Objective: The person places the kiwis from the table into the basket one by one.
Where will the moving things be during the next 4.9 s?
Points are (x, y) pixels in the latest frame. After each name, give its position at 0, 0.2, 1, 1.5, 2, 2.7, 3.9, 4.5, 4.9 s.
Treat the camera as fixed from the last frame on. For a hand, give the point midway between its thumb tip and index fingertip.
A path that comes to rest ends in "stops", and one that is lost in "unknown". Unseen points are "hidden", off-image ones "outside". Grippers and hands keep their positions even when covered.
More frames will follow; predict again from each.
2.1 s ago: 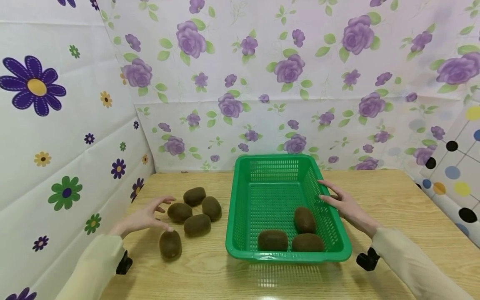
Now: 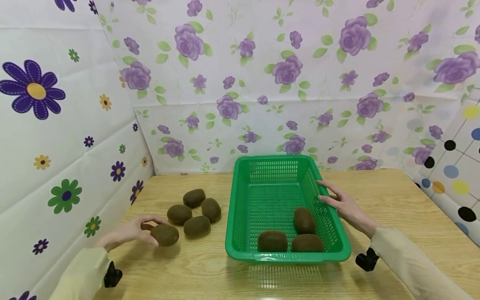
brown kiwi: (165, 235) (165, 229) (182, 195) (202, 180) (223, 172) (258, 174) (290, 192) (293, 196) (291, 200)
left hand: (162, 229) (162, 224) (178, 192) (198, 179) (219, 170) (254, 172) (286, 190) (289, 193) (287, 197)

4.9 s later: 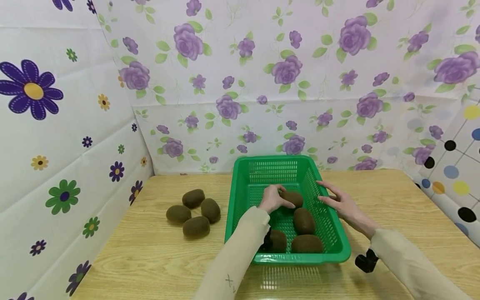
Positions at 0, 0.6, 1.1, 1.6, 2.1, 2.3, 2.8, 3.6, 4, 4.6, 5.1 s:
left hand: (287, 197) (287, 199) (286, 192) (286, 174) (268, 161) (256, 158) (226, 159) (184, 179) (178, 192) (178, 204) (179, 207)

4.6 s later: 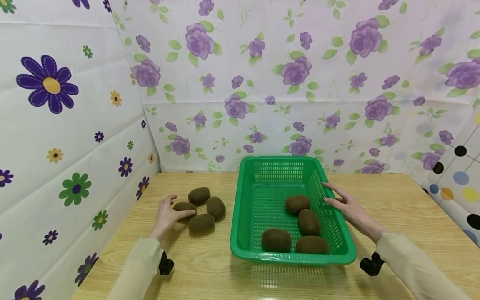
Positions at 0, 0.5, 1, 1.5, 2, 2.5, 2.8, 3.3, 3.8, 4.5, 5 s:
brown kiwi: (185, 211) (185, 210) (181, 208) (177, 200) (181, 190) (190, 181) (200, 173) (224, 162) (254, 165) (282, 186) (290, 206)
left hand: (184, 201) (185, 204) (181, 203) (177, 194) (180, 186) (188, 176) (199, 169) (222, 159) (252, 162) (279, 182) (287, 203)

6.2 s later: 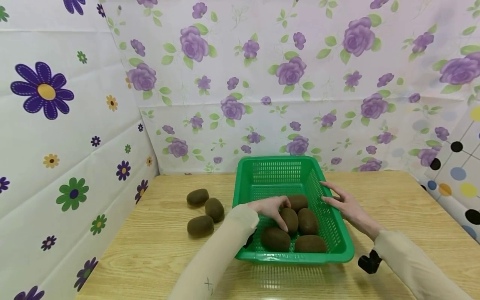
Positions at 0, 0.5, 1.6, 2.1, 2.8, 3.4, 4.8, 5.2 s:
brown kiwi: (215, 210) (215, 210) (215, 210) (215, 210) (215, 210) (210, 210) (212, 192) (221, 175)
left hand: (285, 215) (285, 211) (245, 173) (221, 176) (212, 198) (213, 204) (214, 187) (221, 171)

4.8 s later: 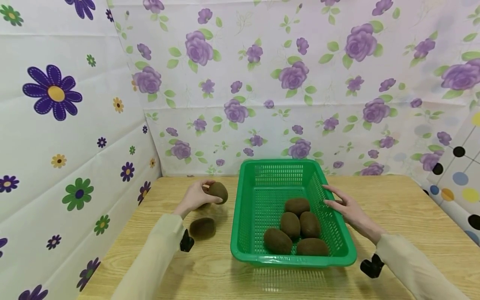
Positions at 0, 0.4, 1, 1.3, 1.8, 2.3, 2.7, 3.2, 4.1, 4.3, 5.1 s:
brown kiwi: (217, 193) (225, 175) (250, 170) (267, 170) (284, 174) (284, 178) (283, 181) (281, 185) (283, 192) stops
left hand: (217, 189) (224, 172) (247, 167) (265, 167) (280, 170) (281, 174) (280, 176) (278, 181) (280, 188) (280, 186) (282, 156)

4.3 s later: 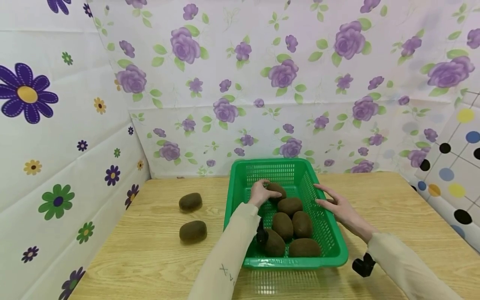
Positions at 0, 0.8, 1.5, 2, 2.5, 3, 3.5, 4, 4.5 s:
left hand: (272, 186) (273, 156) (218, 147) (196, 164) (187, 185) (183, 197) (183, 199) stops

